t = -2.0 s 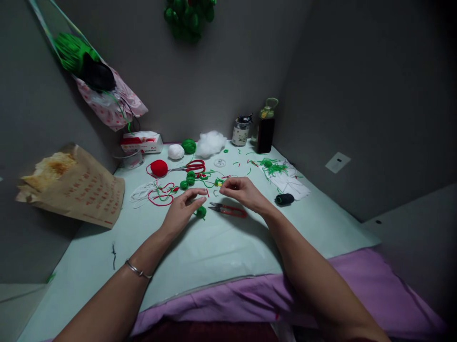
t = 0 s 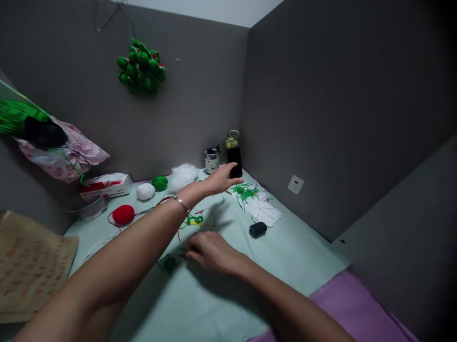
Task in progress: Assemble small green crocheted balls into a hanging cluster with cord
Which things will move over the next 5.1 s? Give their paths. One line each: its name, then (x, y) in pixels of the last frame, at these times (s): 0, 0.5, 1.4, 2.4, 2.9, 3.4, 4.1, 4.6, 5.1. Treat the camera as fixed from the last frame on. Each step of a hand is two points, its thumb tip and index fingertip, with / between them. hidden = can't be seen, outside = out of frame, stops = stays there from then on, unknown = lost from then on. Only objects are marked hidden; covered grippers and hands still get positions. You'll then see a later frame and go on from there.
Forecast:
small green crocheted ball with yarn tail: (169, 263) (169, 263) (178, 251) (180, 237) (179, 237) (178, 237) (185, 240) (177, 240) (177, 233)
left hand: (242, 179)/(238, 166) (162, 226)/(165, 226) (171, 259)/(174, 248) (148, 238)/(151, 248) unknown
right hand: (190, 255)/(191, 258) (244, 217)/(248, 223) (171, 263)/(161, 255) (198, 230)/(196, 237) (228, 168)/(242, 162) (224, 165)/(228, 164) (192, 245)/(196, 242) (171, 224)/(177, 234) (180, 224)/(182, 234)

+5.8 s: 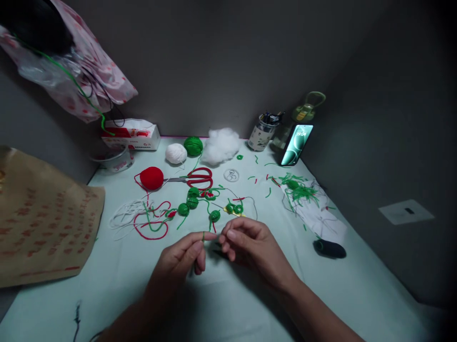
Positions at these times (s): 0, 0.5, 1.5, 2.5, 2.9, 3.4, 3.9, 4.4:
thin metal yarn needle: (218, 235) (217, 232) (212, 238) (212, 237) (212, 236) (212, 236) (211, 240) (208, 242)
left hand: (205, 241)/(213, 240) (206, 241)/(215, 233) (205, 248)/(213, 230) (205, 248)/(214, 231) (202, 247)/(213, 228) (198, 252)/(215, 228) (195, 253)/(215, 230) (208, 244)/(201, 245)
right hand: (225, 231)/(225, 236) (222, 231)/(221, 237) (216, 241)/(212, 258) (215, 240)/(213, 261) (214, 239)/(210, 253) (214, 238)/(214, 254) (211, 240)/(211, 257) (213, 248)/(207, 254)

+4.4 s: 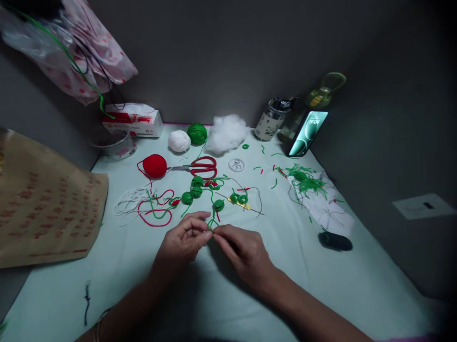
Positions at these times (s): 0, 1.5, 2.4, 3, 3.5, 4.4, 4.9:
small green crocheted ball with yarn tail: (218, 205) (224, 238) (230, 256) (232, 259) stops
green crocheted cord: (239, 199) (239, 199) (239, 199) (240, 195) (214, 235) (211, 234) (219, 241)
thin metal yarn needle: (212, 231) (239, 242) (262, 210) hidden hidden hidden hidden
left hand: (213, 232)/(206, 233) (219, 245)/(217, 251) (223, 252)/(224, 246) (217, 241)/(218, 241) (214, 231)/(216, 238) (213, 239)/(218, 231) (223, 254)/(213, 238)
right hand: (218, 236)/(212, 242) (243, 242)/(250, 244) (269, 200)/(265, 207) (244, 200)/(241, 202) (222, 251)/(217, 262) (224, 226)/(224, 232) (226, 225)/(226, 234)

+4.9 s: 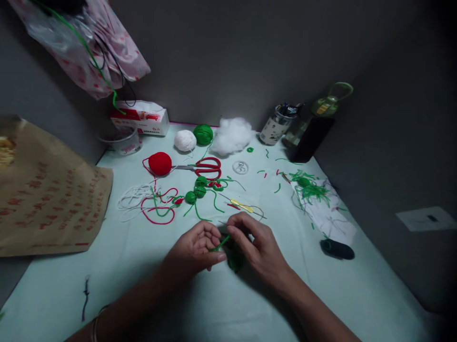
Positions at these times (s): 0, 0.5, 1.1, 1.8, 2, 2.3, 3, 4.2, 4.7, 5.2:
small green crocheted ball with yarn tail: (234, 260) (234, 260) (234, 260) (234, 260) (234, 260) (234, 260) (234, 260) (234, 260) (234, 260) (223, 271)
green crocheted cord: (224, 242) (228, 250) (220, 236) (216, 237) (217, 238) (217, 239) (215, 240) (219, 244) (222, 259) (229, 258)
thin metal yarn needle: hidden hidden hidden hidden hidden hidden (222, 239) hidden hidden (256, 213)
left hand: (227, 255)/(216, 239) (227, 260)/(227, 253) (216, 236)/(217, 233) (217, 239)/(218, 231) (218, 241)/(219, 231) (217, 241)/(218, 232) (219, 237)/(220, 236) (220, 242)/(219, 241) (226, 250)/(221, 261) (229, 257)/(225, 269)
right hand: (231, 227)/(230, 236) (230, 226)/(231, 232) (232, 229)/(234, 231) (223, 233)/(222, 234) (224, 232)/(222, 234) (224, 232)/(223, 235) (226, 240)/(218, 237) (231, 233)/(217, 226) (223, 244)/(217, 245) (253, 211)/(253, 219)

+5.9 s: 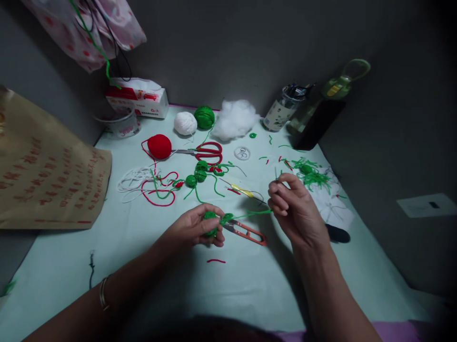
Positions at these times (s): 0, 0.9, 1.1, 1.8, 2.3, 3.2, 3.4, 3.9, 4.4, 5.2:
small green crocheted ball with yarn tail: (210, 224) (208, 212) (207, 209) (213, 211) (213, 209) (214, 212) (216, 212) (220, 228) (224, 236) (216, 217)
green crocheted cord: (225, 219) (218, 217) (216, 215) (218, 205) (220, 203) (220, 206) (222, 211) (208, 253) (214, 251) (204, 232)
thin metal yarn needle: (276, 175) (226, 216) (224, 215) (224, 217) (225, 217) hidden hidden hidden (252, 195) (247, 195)
left hand: (220, 218)/(222, 217) (213, 207)/(211, 210) (215, 208)/(214, 206) (214, 209)/(210, 208) (214, 218)/(213, 202) (214, 213)/(208, 205) (217, 215)/(210, 210) (227, 230)/(222, 222) (231, 234)/(226, 230) (215, 214)/(215, 211)
right hand: (275, 186)/(279, 180) (235, 216)/(229, 215) (234, 216)/(225, 214) (236, 219)/(226, 220) (234, 216)/(227, 219) (229, 215)/(227, 218) (229, 216)/(224, 220) (231, 213)/(234, 221) (259, 189)/(261, 198) (253, 194)/(247, 194)

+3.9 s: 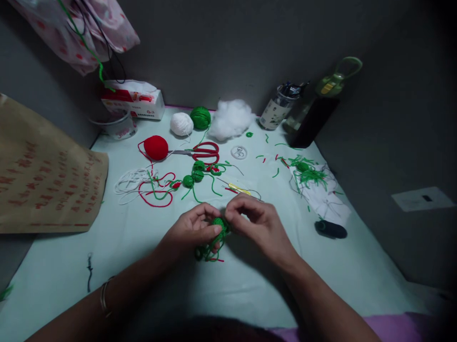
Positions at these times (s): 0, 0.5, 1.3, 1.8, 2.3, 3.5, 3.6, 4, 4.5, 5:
small green crocheted ball with yarn tail: (218, 227) (221, 235) (213, 216) (211, 213) (206, 214) (210, 210) (209, 210) (209, 211) (209, 216) (211, 220)
green crocheted cord: (206, 252) (212, 250) (202, 231) (219, 217) (216, 221) (207, 226) (206, 226) (206, 225) (218, 221) (219, 227)
thin metal yarn needle: hidden (248, 193) (244, 193) hidden hidden (228, 206) (224, 210) (221, 213) hidden hidden
left hand: (225, 229)/(219, 220) (228, 233)/(224, 228) (213, 213)/(212, 210) (211, 210)/(210, 207) (209, 209)/(206, 207) (211, 210)/(214, 201) (210, 210)/(212, 201) (212, 210)/(213, 202) (213, 219)/(211, 207) (217, 224)/(212, 211)
right hand: (228, 212)/(231, 219) (255, 187)/(257, 196) (250, 192)/(244, 192) (229, 216)/(217, 212) (219, 224)/(214, 229) (241, 208)/(233, 209) (238, 211)/(227, 209) (234, 216)/(222, 214) (224, 218)/(218, 224) (220, 221)/(220, 227)

